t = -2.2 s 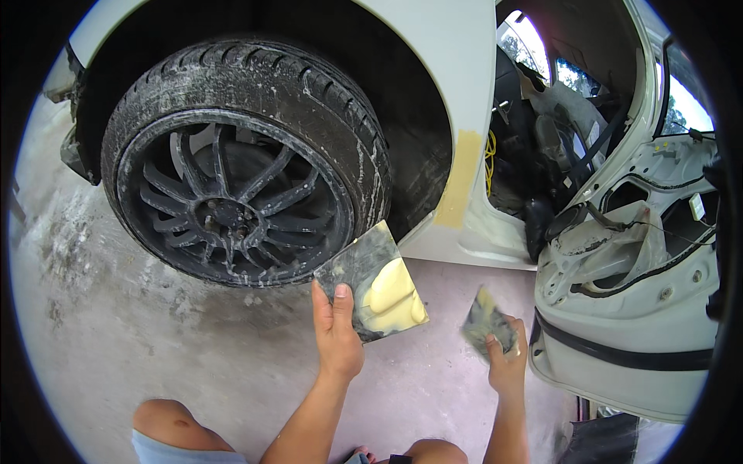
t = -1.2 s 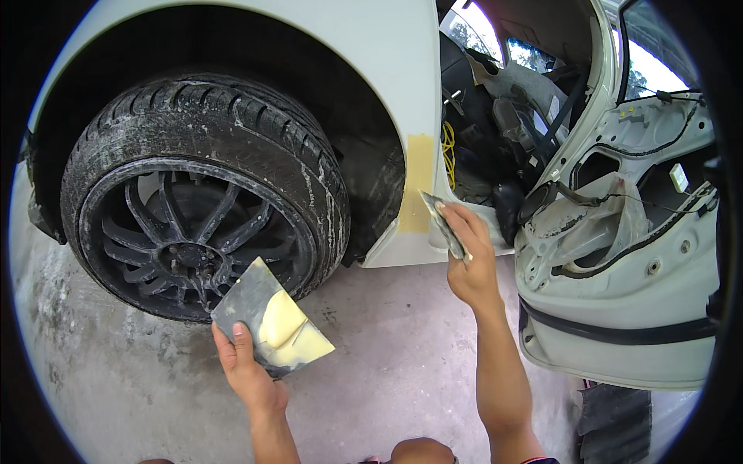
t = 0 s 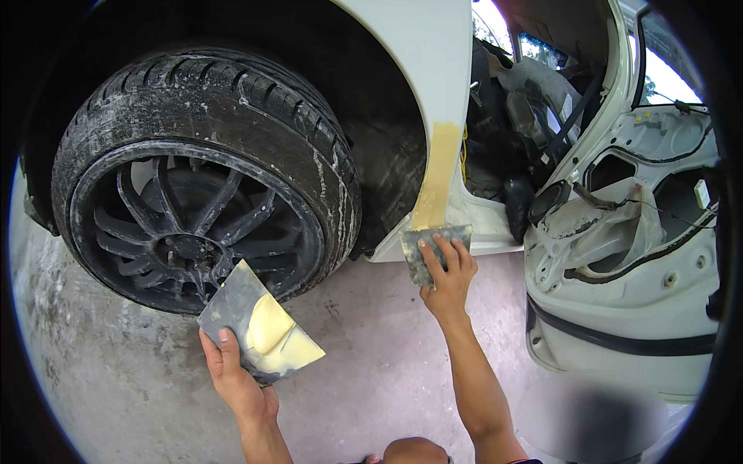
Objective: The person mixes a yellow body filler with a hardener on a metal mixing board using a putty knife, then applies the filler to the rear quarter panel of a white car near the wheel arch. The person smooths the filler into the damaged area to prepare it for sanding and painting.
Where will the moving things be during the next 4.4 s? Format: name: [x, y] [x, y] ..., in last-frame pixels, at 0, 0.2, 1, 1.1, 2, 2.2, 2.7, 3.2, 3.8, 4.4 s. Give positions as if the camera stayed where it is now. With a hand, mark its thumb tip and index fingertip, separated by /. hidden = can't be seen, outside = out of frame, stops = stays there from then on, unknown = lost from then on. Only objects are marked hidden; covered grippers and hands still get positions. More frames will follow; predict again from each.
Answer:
metal mixing board with yellow filler: [258, 325] [257, 322] [341, 286] [347, 289] [283, 312] [283, 311] [283, 311] [289, 315] [296, 320] [304, 321]
flat metal putty spreader: [435, 252] [448, 261] [480, 304] [466, 314] [460, 204] [458, 208] [450, 208] [460, 224] [458, 206] [459, 217]
left hand: [219, 330]/[216, 308] [221, 327]/[217, 305] [298, 283]/[297, 253] [313, 285]/[313, 254] [240, 318]/[237, 294] stops
right hand: [431, 281]/[422, 245] [442, 280]/[446, 248] [476, 345]/[463, 314] [478, 364]/[452, 327] [446, 236]/[442, 196] [443, 236]/[441, 199] [436, 238]/[432, 204] [448, 249]/[446, 214] [452, 224]/[454, 199] [454, 238]/[457, 210]

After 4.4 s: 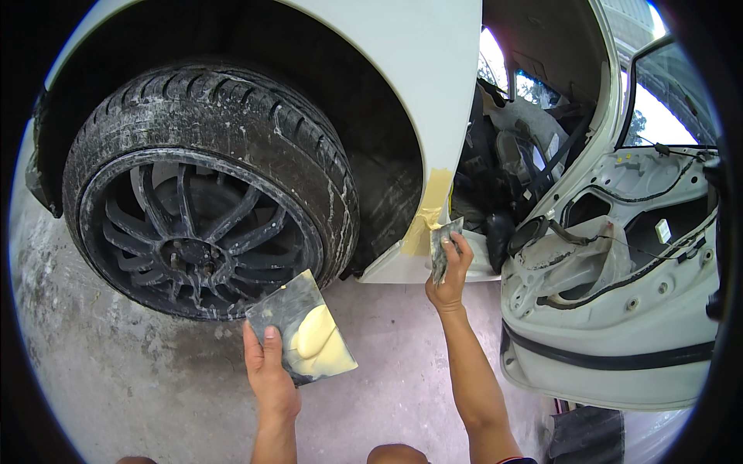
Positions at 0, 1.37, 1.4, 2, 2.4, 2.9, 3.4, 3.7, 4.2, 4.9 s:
metal mixing board with yellow filler: [301, 331] [296, 329] [293, 330] [287, 331] [286, 332] [285, 334] [285, 336] [301, 338] [332, 343] [297, 341]
flat metal putty spreader: [443, 247] [444, 304] [460, 282] [451, 201] [439, 215] [424, 249] [403, 289] [452, 304] [409, 363] [436, 202]
left hand: [267, 329]/[260, 310] [272, 328]/[268, 304] [264, 326]/[262, 301] [252, 327]/[251, 305] [254, 327]/[255, 307] unknown
right hand: [438, 265]/[442, 241] [437, 336]/[427, 316] [444, 311]/[444, 290] [440, 232]/[440, 205] [427, 246]/[425, 218] [415, 275]/[410, 252] [404, 317]/[398, 292] [434, 320]/[453, 294] [400, 388]/[394, 375] [414, 223]/[421, 199]

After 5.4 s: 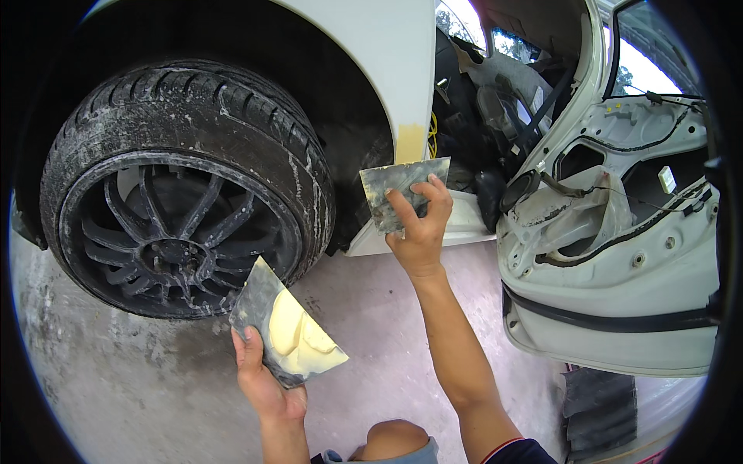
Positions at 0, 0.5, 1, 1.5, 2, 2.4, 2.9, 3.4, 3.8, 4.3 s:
metal mixing board with yellow filler: [283, 327] [279, 328] [276, 328] [338, 330] [342, 331] [346, 328] [274, 311] [240, 315] [252, 311] [240, 314]
flat metal putty spreader: [404, 193] [399, 227] [411, 272] [432, 328] [418, 362] [413, 363] [425, 300] [436, 247] [442, 128] [422, 182]
left hand: [246, 328]/[246, 303] [242, 329]/[245, 305] [238, 330]/[240, 306] [312, 327]/[304, 308] [323, 330]/[317, 311] [322, 328]/[316, 310] [239, 318]/[242, 296] [204, 319]/[212, 296] [214, 318]/[221, 293] [204, 321]/[211, 298]
right hand: [398, 224]/[388, 195] [392, 254]/[384, 230] [399, 287]/[409, 258] [434, 352]/[435, 312] [418, 398]/[419, 389] [410, 402]/[413, 391] [428, 302]/[429, 296] [452, 261]/[462, 260] [477, 154]/[489, 133] [435, 204]/[450, 200]

